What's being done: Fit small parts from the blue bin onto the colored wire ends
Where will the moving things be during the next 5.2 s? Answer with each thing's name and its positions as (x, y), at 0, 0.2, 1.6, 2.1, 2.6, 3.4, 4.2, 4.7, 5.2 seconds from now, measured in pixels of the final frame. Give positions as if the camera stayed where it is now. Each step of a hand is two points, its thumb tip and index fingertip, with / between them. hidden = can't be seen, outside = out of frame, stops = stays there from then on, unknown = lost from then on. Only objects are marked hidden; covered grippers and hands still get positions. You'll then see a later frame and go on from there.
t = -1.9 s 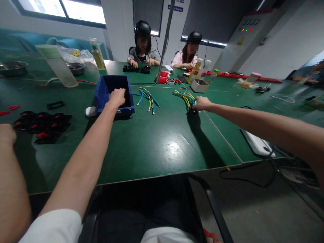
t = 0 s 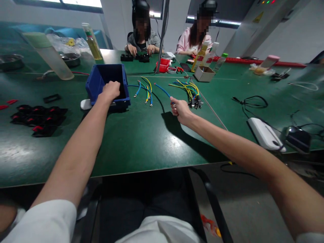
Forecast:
blue wire with copper tip: (166, 92) (173, 93) (168, 89) (165, 89) (164, 92) (182, 87) (194, 104) (195, 105) (192, 104)
small black sleeve: hidden hidden (127, 93) (142, 104) (149, 110) (152, 113) stops
left hand: (118, 92)/(119, 89) (118, 92)/(118, 89) (131, 94)/(131, 90) (147, 107)/(145, 102) (152, 112)/(152, 112) (155, 115)/(156, 113) stops
right hand: (169, 98)/(172, 104) (169, 99)/(171, 108) (168, 99)/(170, 108) (168, 100)/(169, 109) (168, 101)/(168, 110) (165, 104)/(167, 106) (162, 108)/(168, 111) (160, 108)/(166, 111) (159, 111)/(164, 113)

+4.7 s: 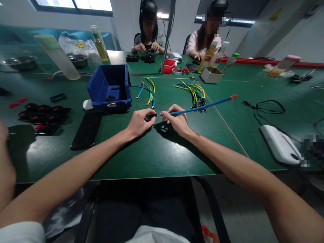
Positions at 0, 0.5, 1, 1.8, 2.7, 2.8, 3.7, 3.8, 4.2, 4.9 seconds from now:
blue wire with copper tip: (199, 108) (196, 107) (192, 107) (191, 108) (190, 107) (190, 106) (190, 106) (190, 107) stops

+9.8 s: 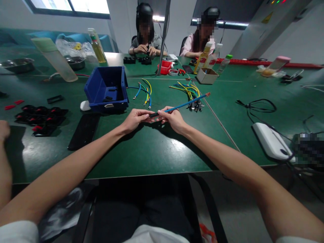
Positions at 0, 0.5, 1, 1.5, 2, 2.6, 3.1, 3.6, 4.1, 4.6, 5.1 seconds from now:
blue wire with copper tip: (180, 107) (176, 102) (177, 102) (177, 103) (178, 101) (183, 98) (177, 94) (178, 91) (177, 90) (181, 92) (183, 94)
curved blue wire with ring terminal: (150, 95) (150, 95) (150, 95) (150, 95) (150, 95) (150, 93) (146, 93) (145, 91) (154, 86) (155, 87) (157, 84)
small black sleeve: (154, 115) (155, 115) (155, 115) (155, 115) (157, 114) (160, 112) (162, 114) (164, 113) (164, 113) (167, 115) (179, 117)
left hand: (152, 117)/(155, 114) (155, 118)/(157, 115) (156, 119)/(158, 115) (155, 119)/(157, 115) (154, 118)/(158, 113) (153, 104)/(151, 102) (149, 103)/(147, 99) (149, 102)/(148, 101) (152, 97)/(152, 95) (152, 99)/(152, 97) (153, 101)/(153, 98)
right hand: (157, 112)/(161, 113) (158, 109)/(163, 107) (158, 110)/(164, 109) (158, 111)/(163, 110) (160, 108)/(164, 106) (164, 106)/(171, 96) (164, 106)/(167, 100) (167, 105)/(168, 100) (166, 106)/(167, 102) (169, 108)/(171, 102) (176, 111)/(178, 104)

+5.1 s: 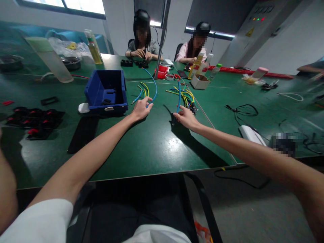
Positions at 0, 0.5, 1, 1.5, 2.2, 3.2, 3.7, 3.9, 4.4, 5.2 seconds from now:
blue wire with copper tip: (180, 99) (182, 100) (185, 94) (187, 93) (188, 93) hidden hidden hidden hidden hidden
curved blue wire with ring terminal: (156, 88) (157, 91) (156, 92) (156, 92) (156, 91) (157, 91) (167, 93) (167, 94) (170, 94) (174, 95)
small black sleeve: (176, 119) (184, 117) hidden hidden hidden hidden hidden hidden hidden hidden
left hand: (152, 104)/(152, 102) (153, 106)/(153, 103) (152, 106)/(153, 103) (152, 106)/(153, 103) (152, 106)/(153, 103) (153, 106)/(153, 103) (158, 110)/(159, 105) (159, 110)/(160, 105) (157, 115)/(157, 112) (155, 117)/(154, 115)
right hand: (173, 114)/(175, 107) (181, 116)/(182, 112) (188, 112)/(188, 110) (193, 104)/(193, 103) (191, 100)/(191, 100) (162, 103)/(161, 108) (159, 103)/(160, 106) (161, 103)/(162, 105) stops

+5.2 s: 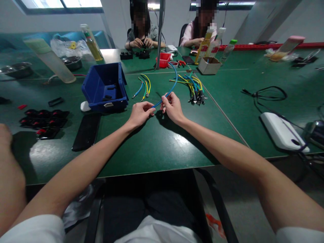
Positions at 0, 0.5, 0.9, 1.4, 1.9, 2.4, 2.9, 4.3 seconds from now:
curved blue wire with ring terminal: (176, 82) (169, 81) (165, 85) (166, 87) (170, 86) (170, 85) (170, 85) (183, 88)
small black sleeve: hidden hidden hidden hidden hidden hidden (115, 83) (152, 112)
left hand: (157, 110)/(155, 109) (157, 109)/(156, 111) (156, 111)/(156, 116) (155, 112)/(155, 116) unknown
right hand: (161, 95)/(164, 98) (155, 103)/(158, 104) (154, 106)/(157, 107) (153, 106)/(156, 108) (154, 106)/(158, 104) (156, 103)/(159, 102) (156, 103)/(159, 103) (164, 103)/(169, 104)

